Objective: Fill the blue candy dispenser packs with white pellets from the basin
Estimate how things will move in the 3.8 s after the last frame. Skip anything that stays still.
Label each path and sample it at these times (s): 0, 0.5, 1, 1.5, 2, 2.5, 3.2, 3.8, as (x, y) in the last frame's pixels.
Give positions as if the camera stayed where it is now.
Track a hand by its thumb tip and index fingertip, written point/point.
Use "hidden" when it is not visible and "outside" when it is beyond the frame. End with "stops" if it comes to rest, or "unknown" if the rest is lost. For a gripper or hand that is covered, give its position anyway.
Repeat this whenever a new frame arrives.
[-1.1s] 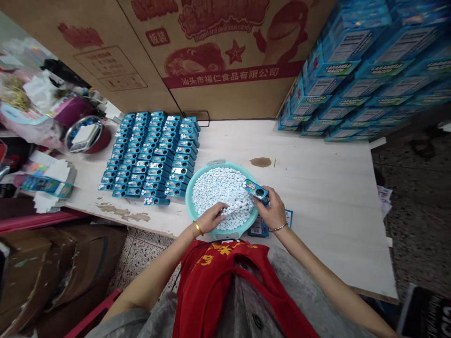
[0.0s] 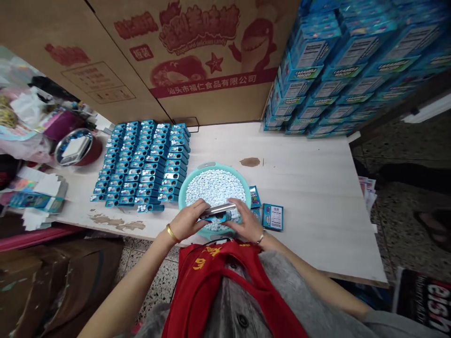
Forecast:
blue candy dispenser pack: (221, 216) (164, 219) (165, 205) stops
blue candy dispenser pack: (273, 217) (267, 218) (277, 196) (273, 196) (268, 198) (259, 188) (265, 195) (254, 201)
narrow metal scoop: (220, 208) (163, 209) (181, 200) (214, 218) (184, 197) (182, 189) (193, 177) (191, 178)
teal basin of white pellets: (214, 198) (214, 198) (214, 198) (214, 198) (214, 198) (219, 193) (225, 187) (221, 186)
left hand: (210, 220)/(211, 213) (163, 222)/(161, 218) (177, 213)/(177, 207) (210, 221)/(211, 221) (189, 207)/(181, 206) (194, 204)/(187, 202) (194, 188)/(192, 185) (191, 189)/(190, 186)
right hand: (228, 218)/(230, 201) (261, 216)/(281, 203) (279, 199)/(275, 186) (281, 191)/(273, 186) (284, 191)/(273, 186) (274, 181)/(267, 180) (280, 187)/(269, 186) (268, 192)/(260, 193)

